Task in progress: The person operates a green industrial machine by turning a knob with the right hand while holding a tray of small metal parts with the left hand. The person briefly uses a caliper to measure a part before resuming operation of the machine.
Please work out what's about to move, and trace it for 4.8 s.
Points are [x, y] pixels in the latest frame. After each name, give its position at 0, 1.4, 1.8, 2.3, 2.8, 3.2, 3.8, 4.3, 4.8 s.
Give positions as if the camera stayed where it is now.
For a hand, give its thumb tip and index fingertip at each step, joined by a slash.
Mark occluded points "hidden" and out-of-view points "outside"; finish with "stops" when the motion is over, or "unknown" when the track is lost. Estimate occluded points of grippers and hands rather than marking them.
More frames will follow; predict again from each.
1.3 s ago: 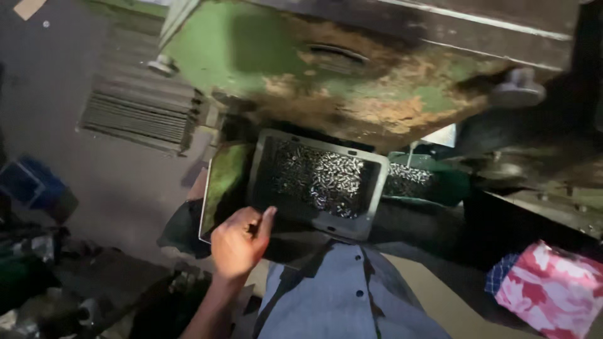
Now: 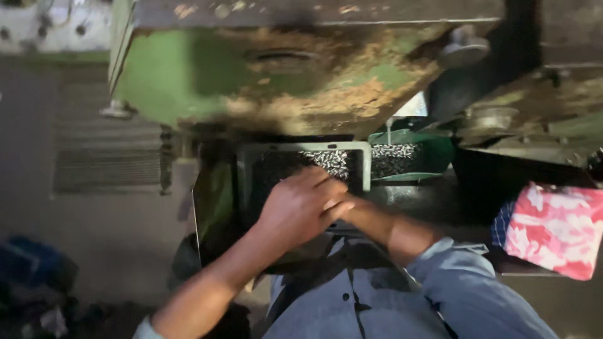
handful of small metal pins: hidden [418, 148] [411, 104] [404, 100] stops
left hand: [345, 208]/[335, 192] [340, 183]/[355, 154] [356, 184]/[370, 156] [385, 175]/[385, 145] [392, 202]/[401, 177] [373, 204]/[384, 180] [325, 174]/[309, 156] [333, 183]/[304, 174] [329, 182]/[318, 177]
right hand: [318, 168]/[303, 165] [430, 138]/[425, 129] [423, 90]/[420, 84] [414, 82]/[414, 78] stops

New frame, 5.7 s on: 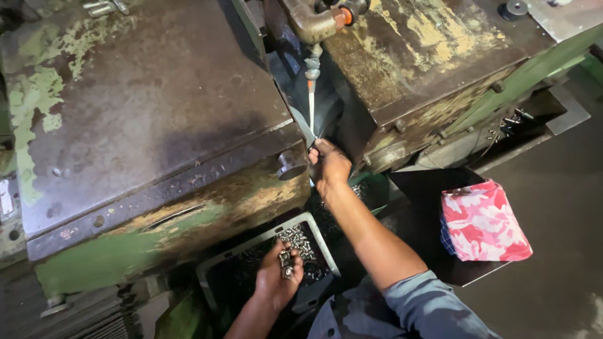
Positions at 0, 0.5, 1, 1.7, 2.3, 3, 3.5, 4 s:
handful of small metal pins: [286, 264] [291, 260] [297, 262] [296, 262] [296, 261] [298, 262] [299, 262] [305, 259]
left hand: [280, 242]/[287, 247] [286, 249]/[292, 246] [295, 247]/[303, 244] [294, 250]/[302, 244] [295, 249]/[303, 244] [296, 250]/[306, 246] [297, 251]/[306, 246] [304, 247]/[312, 243]
right hand: [319, 142]/[317, 140] [318, 141]/[317, 139] [318, 144]/[314, 140] [332, 155]/[326, 149] [323, 152]/[315, 139] [327, 146]/[320, 137] [322, 142]/[318, 139] [332, 140]/[329, 139]

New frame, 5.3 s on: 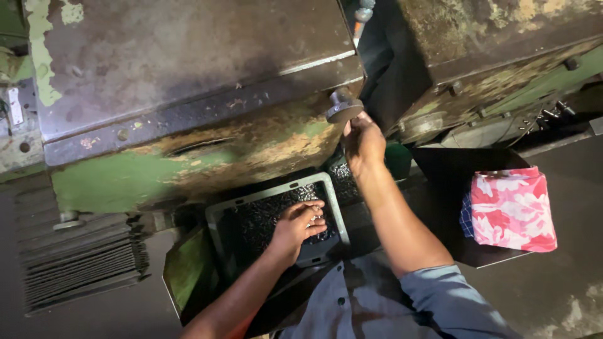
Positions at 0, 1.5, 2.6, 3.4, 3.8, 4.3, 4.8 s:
left hand: [314, 208]/[321, 206] [316, 210]/[323, 209] [426, 307]/[410, 301] [423, 309]/[396, 299] [338, 192]/[336, 212] [303, 202]/[312, 202] [317, 208]/[328, 206]
right hand: [356, 116]/[352, 105] [362, 109]/[357, 102] [353, 104]/[345, 104] [362, 107]/[357, 106] [364, 117]/[356, 110] [361, 109]/[357, 104] [362, 108]/[355, 99]

